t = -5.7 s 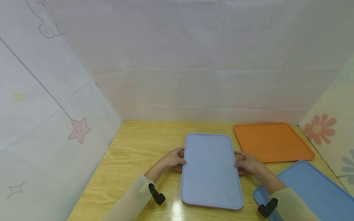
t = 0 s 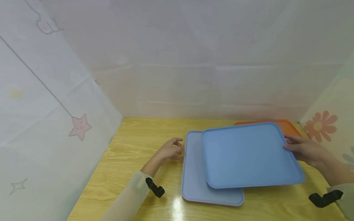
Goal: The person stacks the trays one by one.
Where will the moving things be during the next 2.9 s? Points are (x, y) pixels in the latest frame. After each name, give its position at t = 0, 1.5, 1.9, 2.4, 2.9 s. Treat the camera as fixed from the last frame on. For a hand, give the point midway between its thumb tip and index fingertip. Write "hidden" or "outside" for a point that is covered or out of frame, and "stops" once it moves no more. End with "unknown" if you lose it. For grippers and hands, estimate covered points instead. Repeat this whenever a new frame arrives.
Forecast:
blue plastic tray: hidden (217, 173) (217, 172) (219, 168) (211, 155)
left hand: (179, 144) (196, 142) (195, 145) (195, 143) (185, 136)

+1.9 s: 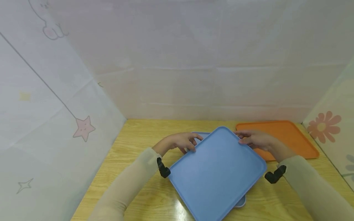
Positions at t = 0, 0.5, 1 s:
blue plastic tray: (218, 173) (220, 169) (212, 156)
left hand: (196, 146) (196, 143) (186, 137)
right hand: (231, 137) (236, 135) (246, 133)

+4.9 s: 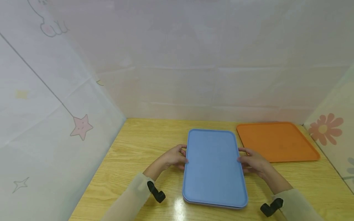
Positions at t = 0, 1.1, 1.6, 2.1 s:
right hand: (234, 155) (233, 156) (234, 155) (245, 151)

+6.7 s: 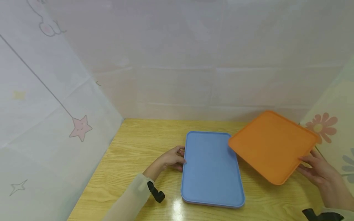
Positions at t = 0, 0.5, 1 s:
orange plastic tray: hidden (260, 148) (248, 148)
left hand: (182, 155) (181, 152) (187, 134)

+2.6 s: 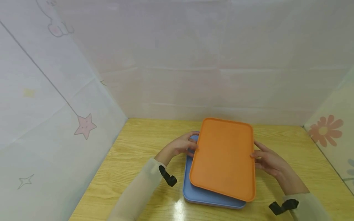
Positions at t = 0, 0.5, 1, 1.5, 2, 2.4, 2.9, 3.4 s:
orange plastic tray: (225, 158) (222, 158) (218, 159) (215, 161) (214, 163) (213, 165) stops
left hand: (195, 140) (192, 142) (188, 145) (186, 148) (185, 151) (184, 153) stops
right hand: (247, 147) (243, 145) (237, 147) (234, 149) (233, 151) (233, 153) stops

